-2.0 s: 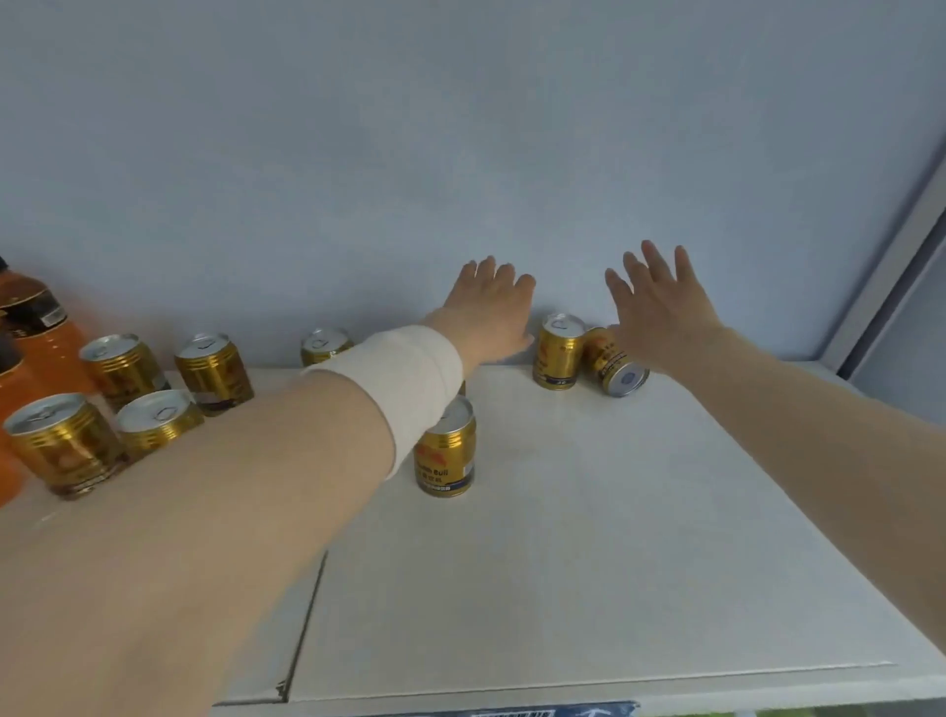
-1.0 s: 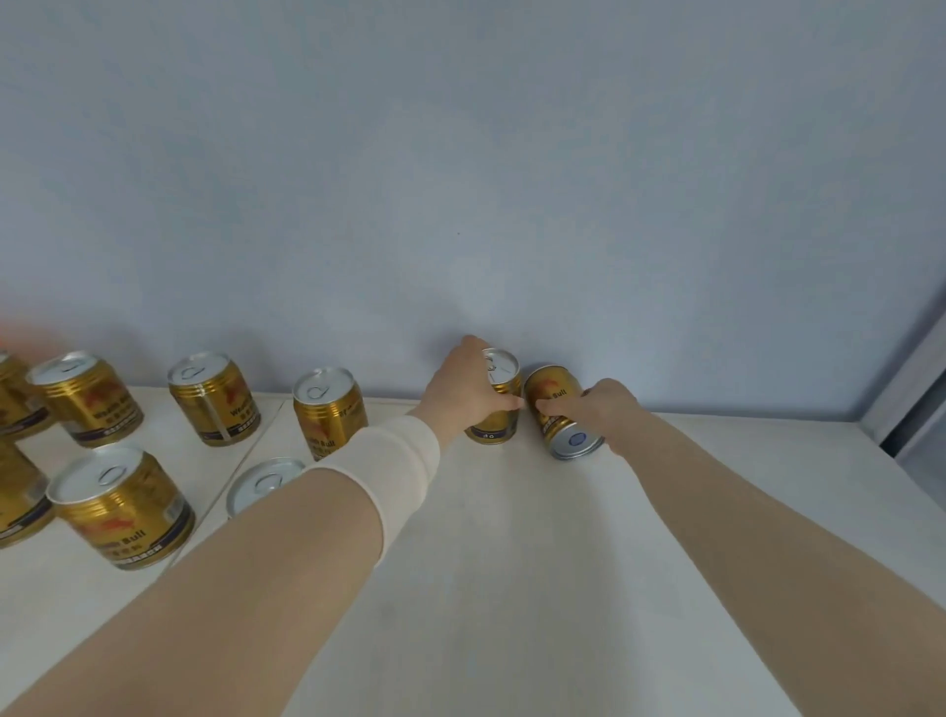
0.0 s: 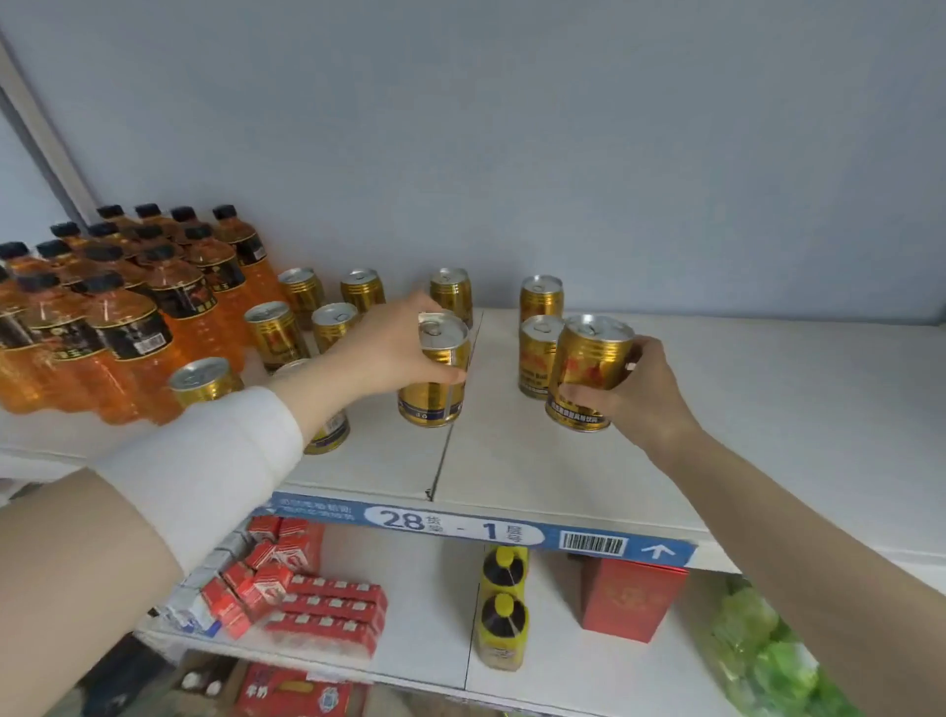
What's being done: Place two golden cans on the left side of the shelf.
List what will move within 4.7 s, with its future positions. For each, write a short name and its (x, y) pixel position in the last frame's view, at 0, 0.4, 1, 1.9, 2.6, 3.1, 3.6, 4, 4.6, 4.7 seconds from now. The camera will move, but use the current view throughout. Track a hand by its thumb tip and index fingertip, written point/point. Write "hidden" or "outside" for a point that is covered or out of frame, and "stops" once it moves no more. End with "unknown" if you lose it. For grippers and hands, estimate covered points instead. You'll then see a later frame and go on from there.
golden can: (435, 370) (404, 419) (394, 419) (411, 417) (421, 415) (422, 419) stops
golden can: (588, 373) (527, 430) (519, 428) (536, 428) (541, 432) stops
left hand: (471, 374)/(447, 310) (429, 425)/(413, 366) (400, 426)/(412, 342) (440, 429)/(386, 362) (427, 437)/(417, 377) (429, 436)/(422, 379) (428, 428)/(422, 377) (431, 435)/(424, 380) (208, 397)/(213, 329) (219, 407)/(226, 339)
right hand: (559, 392)/(609, 340) (503, 456)/(560, 399) (517, 395)/(576, 334) (507, 462)/(566, 421) (517, 469)/(564, 423) (526, 480)/(565, 434) (528, 482)/(566, 436) (529, 483)/(570, 435) (265, 477)/(338, 407) (271, 469)/(344, 407)

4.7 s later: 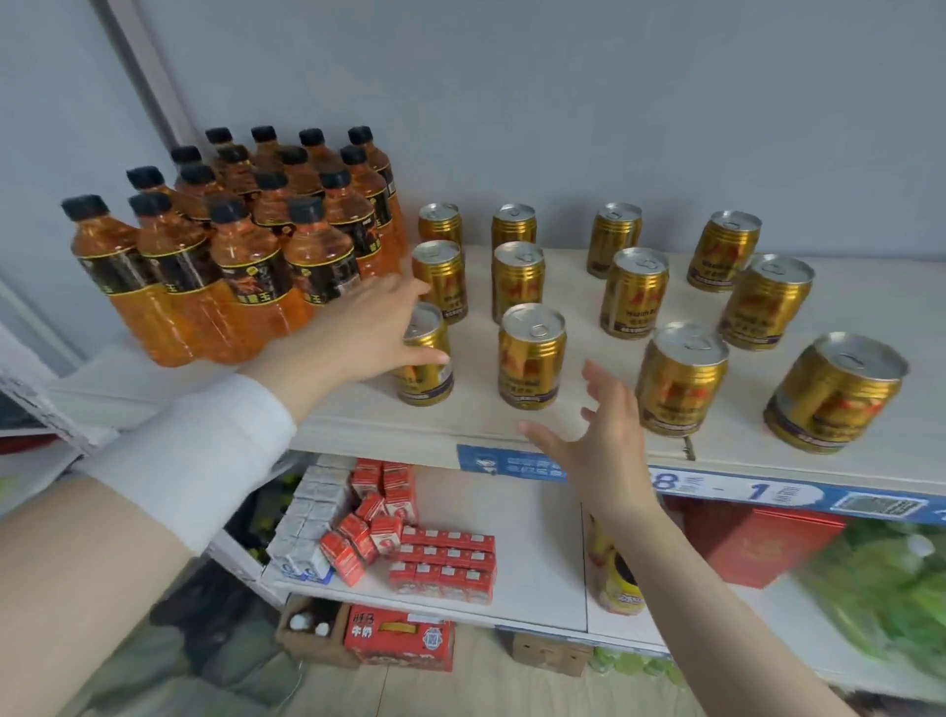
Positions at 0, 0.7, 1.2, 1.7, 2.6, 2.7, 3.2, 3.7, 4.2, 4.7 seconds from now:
golden can: (634, 291) (634, 291) (634, 291) (634, 291) (634, 291) (634, 291) (640, 291) (648, 287) (666, 282) (685, 285)
left hand: (450, 359)/(432, 281) (454, 370)/(449, 294) (438, 366)/(448, 299) (437, 383)/(415, 314) (457, 308)/(422, 196) (556, 248)/(526, 152) (654, 308)/(613, 260) (666, 311)/(641, 272) (670, 307)/(662, 266) (679, 318)/(676, 274)
right hand: (519, 427)/(583, 358) (518, 403)/(569, 358) (516, 401)/(565, 357) (505, 402)/(565, 354) (587, 354)/(639, 257) (698, 239)/(754, 142) (776, 346)/(795, 293) (747, 340)/(768, 304) stops

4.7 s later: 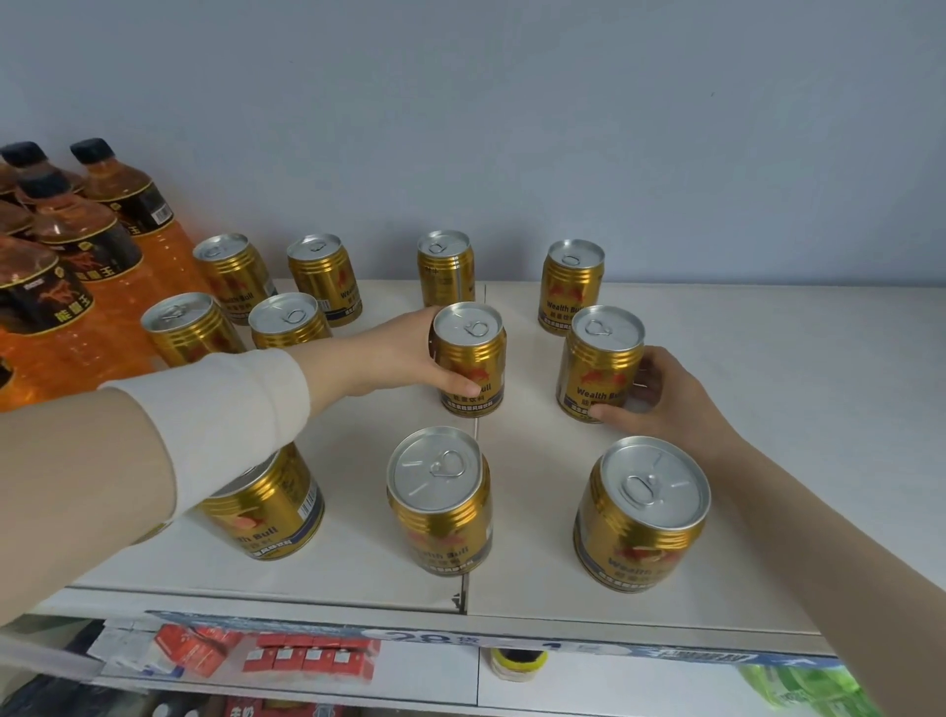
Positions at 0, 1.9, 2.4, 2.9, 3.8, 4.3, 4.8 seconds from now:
golden can: (600, 364) (591, 343) stops
golden can: (192, 330) (191, 348) (197, 350) (203, 351) (190, 337) stops
golden can: (290, 322) (320, 348) (329, 352) (328, 353) (333, 370) stops
left hand: (483, 393)/(493, 328) (193, 361)/(200, 315) unknown
right hand: (584, 414)/(608, 358) (303, 391)/(331, 324) (306, 399)/(329, 318) (300, 406)/(332, 327) (332, 313)/(343, 272) (314, 311)/(353, 265) (319, 312)/(358, 269)

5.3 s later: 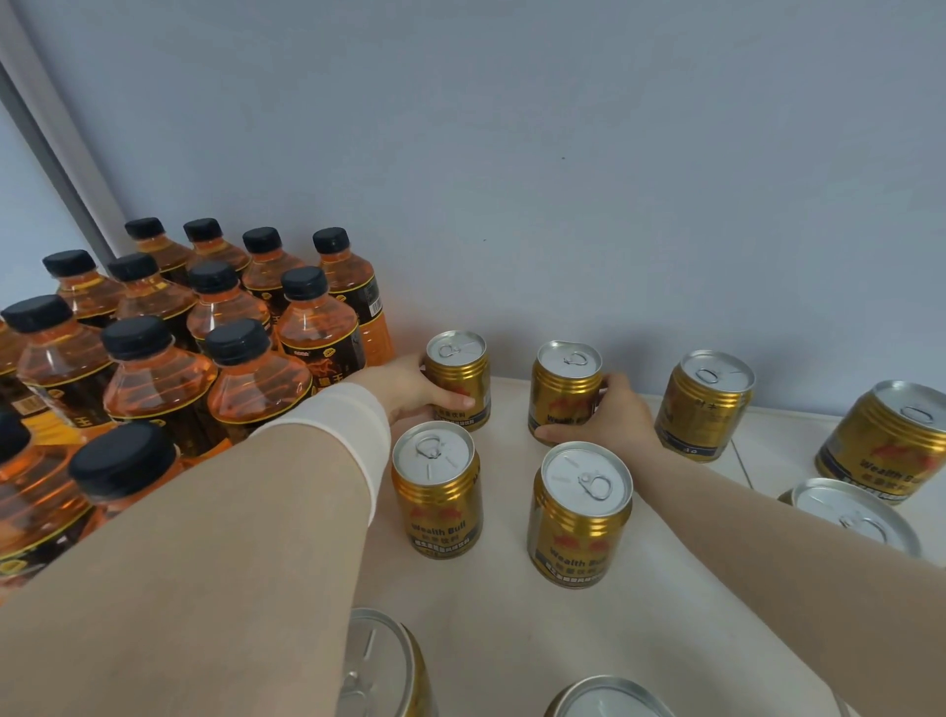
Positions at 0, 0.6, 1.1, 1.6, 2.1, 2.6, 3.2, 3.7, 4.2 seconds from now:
golden can: (702, 404) (702, 404) (702, 404) (719, 407) (768, 413) (771, 417) (776, 421) stops
golden can: (884, 441) (884, 441) (884, 441) (897, 442) (904, 442) (895, 434) (916, 440) (910, 433) (910, 433)
left hand: (485, 410)/(467, 369) (500, 327)/(436, 293) (757, 377)/(703, 303) (761, 403)/(705, 346) (793, 435)/(759, 382) (778, 441)/(755, 385) (785, 443)/(757, 387) (821, 416)/(757, 317) (797, 361)/(761, 203)
right hand: (536, 428)/(583, 381) (577, 405)/(629, 362) outside (872, 488)/(886, 429) (880, 494)/(892, 436) (871, 481)/(886, 429) (889, 490)/(908, 436) outside outside

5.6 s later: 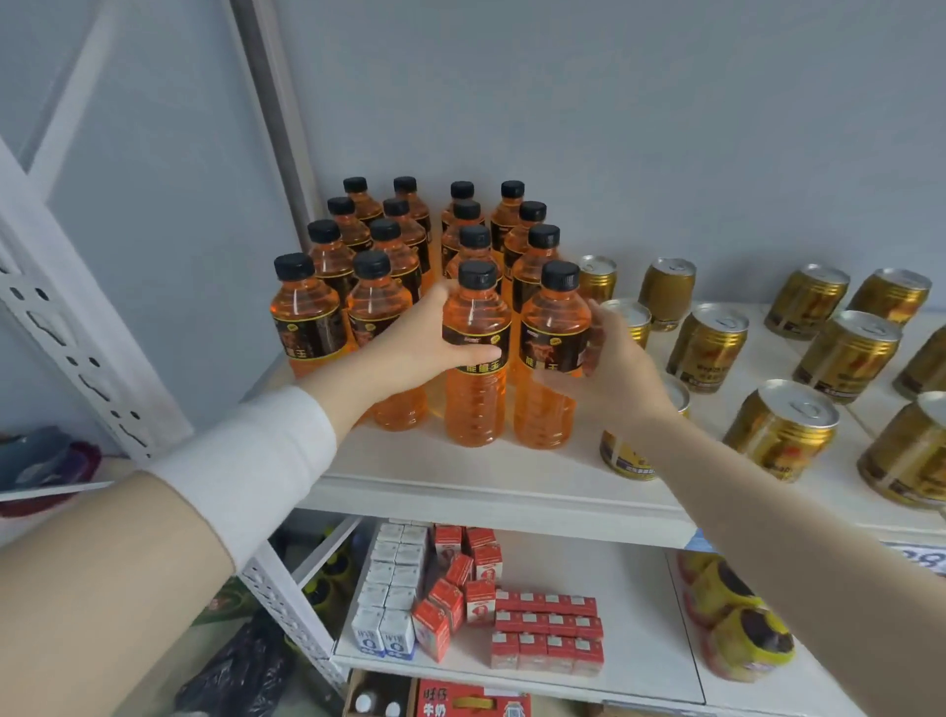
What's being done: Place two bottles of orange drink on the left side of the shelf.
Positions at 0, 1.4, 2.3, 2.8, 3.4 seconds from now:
orange drink bottle with black cap: (551, 356) (573, 375) (542, 373) stops
orange drink bottle with black cap: (310, 328) (310, 328) (301, 341) (267, 349) (268, 354)
orange drink bottle with black cap: (384, 340) (384, 340) (398, 341) (392, 360) (390, 363)
left hand: (505, 347)/(480, 282) (495, 364)/(481, 311) (328, 337)/(309, 295) (287, 345)/(291, 304) (292, 349)/(291, 312)
right hand: (531, 371)/(580, 298) (533, 452)/(592, 411) (364, 387)/(431, 354) (367, 419)/(417, 371) (362, 421)/(414, 374)

